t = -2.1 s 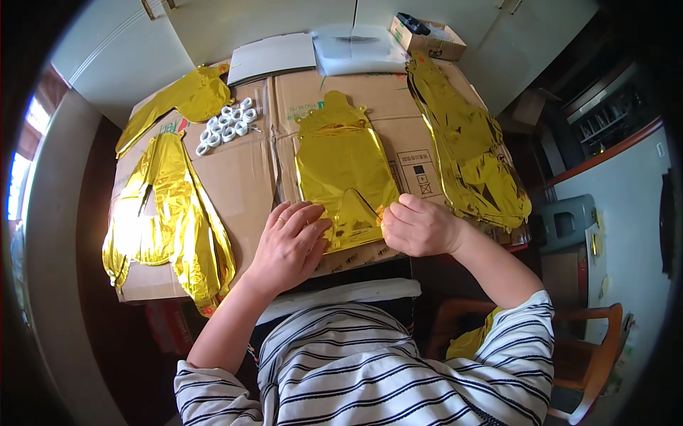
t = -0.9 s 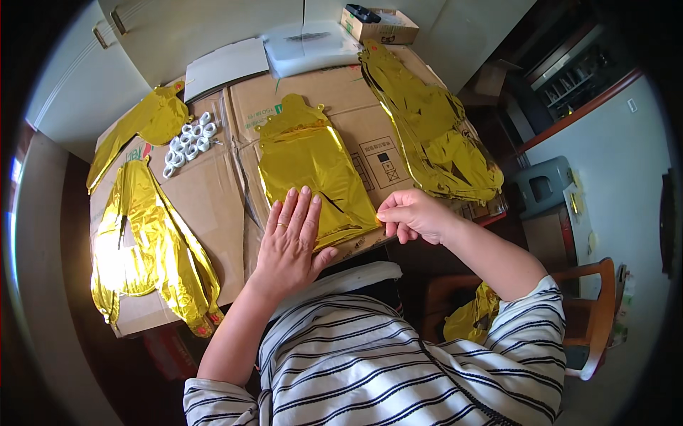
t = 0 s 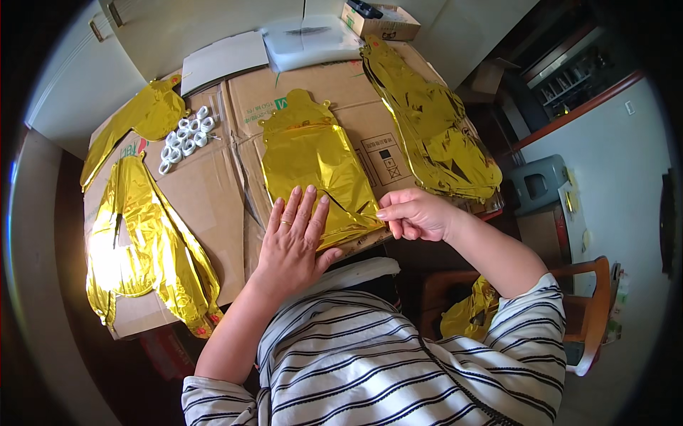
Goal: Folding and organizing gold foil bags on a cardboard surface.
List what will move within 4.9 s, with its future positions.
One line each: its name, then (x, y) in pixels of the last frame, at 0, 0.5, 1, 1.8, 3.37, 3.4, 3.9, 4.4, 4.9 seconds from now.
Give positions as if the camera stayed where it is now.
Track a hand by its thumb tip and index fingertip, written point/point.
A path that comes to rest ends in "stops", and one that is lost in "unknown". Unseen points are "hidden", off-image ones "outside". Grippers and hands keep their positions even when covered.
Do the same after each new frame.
right hand: (378, 211)/(380, 215) (376, 221)/(383, 227) (378, 221)/(382, 225) (378, 228)/(381, 230) (381, 230)/(385, 223) (386, 226)/(390, 219) (393, 224)/(394, 218) (374, 230)/(365, 220) (364, 221)/(358, 209)

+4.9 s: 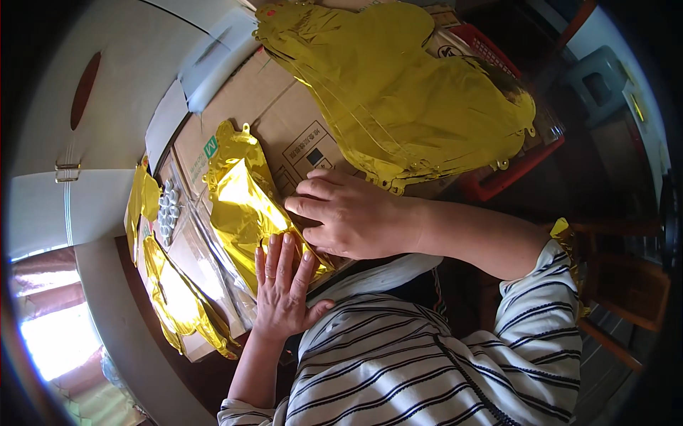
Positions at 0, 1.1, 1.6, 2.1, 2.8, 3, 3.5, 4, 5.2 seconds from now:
folded gold foil bag: (254, 211) (257, 214) (254, 213) (262, 224) (257, 220) (252, 221) (256, 214) (255, 214) (265, 209)
left hand: (335, 303)/(307, 248) (341, 296)/(312, 238) (338, 248)/(293, 193) (264, 207)/(216, 174) (302, 314)/(278, 276) (321, 294)/(314, 264) (301, 234)/(300, 198) (307, 234)/(301, 190) (265, 295)/(247, 275)
right hand: (324, 246)/(315, 233) (360, 283)/(342, 264) (366, 274)/(343, 261) (369, 273)/(341, 263) (342, 275)/(344, 261) (336, 271)/(341, 258) (352, 273)/(341, 258) (328, 263)/(311, 238) (339, 289)/(308, 266)

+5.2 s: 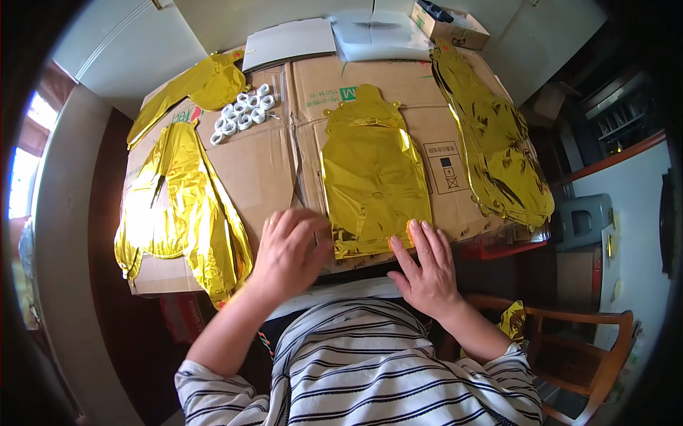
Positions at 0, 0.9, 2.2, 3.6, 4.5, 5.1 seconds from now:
folded gold foil bag: (372, 173) (372, 177) (364, 186) (363, 186) (364, 184) (374, 175)
left hand: (325, 249)/(325, 219) (332, 282)/(325, 266) (350, 281)/(338, 262) (324, 255)/(329, 250) (344, 275)/(342, 274) (350, 266)/(352, 246)
right hand: (392, 272)/(394, 237) (387, 271)/(381, 245) (392, 262)/(387, 250) (393, 261)/(385, 250) (394, 261)/(386, 248) (391, 258)/(388, 237)

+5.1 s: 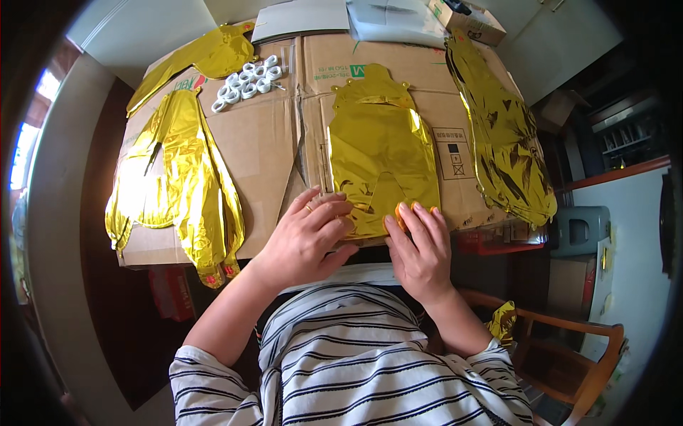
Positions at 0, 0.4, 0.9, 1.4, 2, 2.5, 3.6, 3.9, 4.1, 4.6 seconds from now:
left hand: (348, 246)/(352, 225) (338, 256)/(358, 225) (315, 263)/(334, 234) (387, 213)/(403, 175) (386, 214)/(384, 164) (413, 202)/(432, 173) (350, 205)/(357, 167) (343, 216)/(349, 168) (344, 225)/(351, 170) (344, 231)/(353, 172)
right hand: (390, 242)/(389, 220) (379, 250)/(380, 214) (381, 252)/(380, 218) (381, 253)/(381, 222) (378, 256)/(371, 227) (379, 256)/(365, 227) (417, 192)/(413, 167) (410, 212)/(401, 175) (415, 219)/(405, 179) (416, 205)/(415, 163)

